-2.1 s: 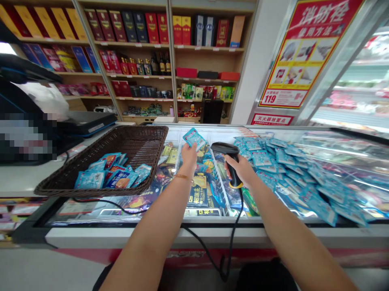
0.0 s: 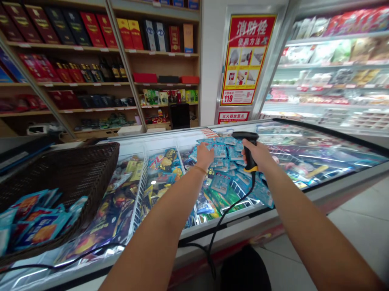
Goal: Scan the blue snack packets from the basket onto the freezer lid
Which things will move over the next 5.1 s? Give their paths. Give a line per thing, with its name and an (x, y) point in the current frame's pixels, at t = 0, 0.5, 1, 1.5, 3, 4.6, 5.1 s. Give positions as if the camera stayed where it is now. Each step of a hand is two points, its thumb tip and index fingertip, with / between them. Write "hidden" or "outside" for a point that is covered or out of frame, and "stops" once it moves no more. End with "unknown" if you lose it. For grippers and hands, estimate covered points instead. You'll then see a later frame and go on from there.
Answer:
black and yellow barcode scanner: (248, 145) (195, 157) (187, 169) (189, 169) (180, 174) (226, 146) (184, 162)
blue snack packet: hidden hidden hidden (96, 144) (154, 157) hidden hidden
left hand: (212, 149)/(208, 145) (116, 149)/(112, 145) (69, 184)/(44, 188) (79, 136)/(82, 139) (161, 163)/(156, 164) unknown
right hand: (241, 140)/(244, 146) (187, 153)/(193, 160) (179, 167)/(187, 171) (180, 166)/(188, 171) (173, 177)/(179, 179) (218, 142)/(223, 150) (177, 159)/(184, 165)

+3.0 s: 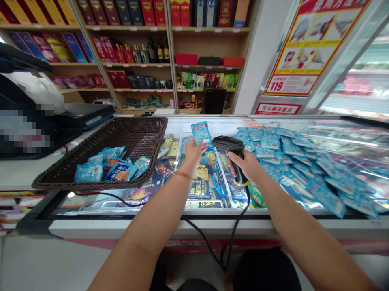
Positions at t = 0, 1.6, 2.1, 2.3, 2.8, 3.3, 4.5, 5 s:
black and yellow barcode scanner: (233, 152) (291, 132) (234, 143) (234, 146) (235, 146) (238, 145) (230, 149) (248, 139)
blue snack packet: hidden hidden hidden hidden hidden (190, 107) (198, 134) (226, 133)
right hand: (227, 153)/(229, 158) (281, 126)/(284, 136) (228, 138)/(232, 145) (226, 143)/(232, 149) (227, 144)/(233, 151) (231, 142)/(236, 148) (223, 149)/(229, 156) (239, 136)/(244, 143)

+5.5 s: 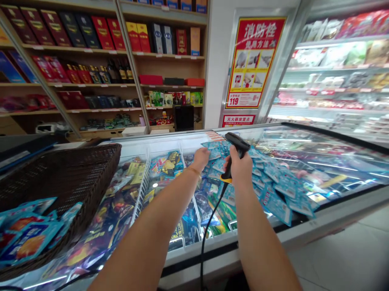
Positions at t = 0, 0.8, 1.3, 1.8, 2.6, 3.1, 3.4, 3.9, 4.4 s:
black and yellow barcode scanner: (236, 150) (206, 162) (190, 173) (192, 172) (191, 172) (185, 175) (184, 177) (194, 170) (260, 153)
blue snack packet: hidden hidden hidden (73, 175) (158, 163) (155, 159) (155, 158) (158, 160) (222, 154)
left hand: (211, 152)/(209, 149) (147, 148)/(149, 145) (90, 194)/(80, 193) (69, 169)/(56, 170) (158, 169)/(151, 167) (159, 165)/(151, 166) (160, 166)/(153, 166) (163, 164)/(157, 166) (223, 160)/(215, 155)
right hand: (230, 145)/(232, 153) (197, 160)/(205, 165) (182, 174)/(191, 177) (183, 173)/(192, 177) (182, 172)/(192, 176) (177, 180)/(185, 181) (176, 181)/(185, 185) (184, 169)/(193, 174) (251, 147)/(256, 156)

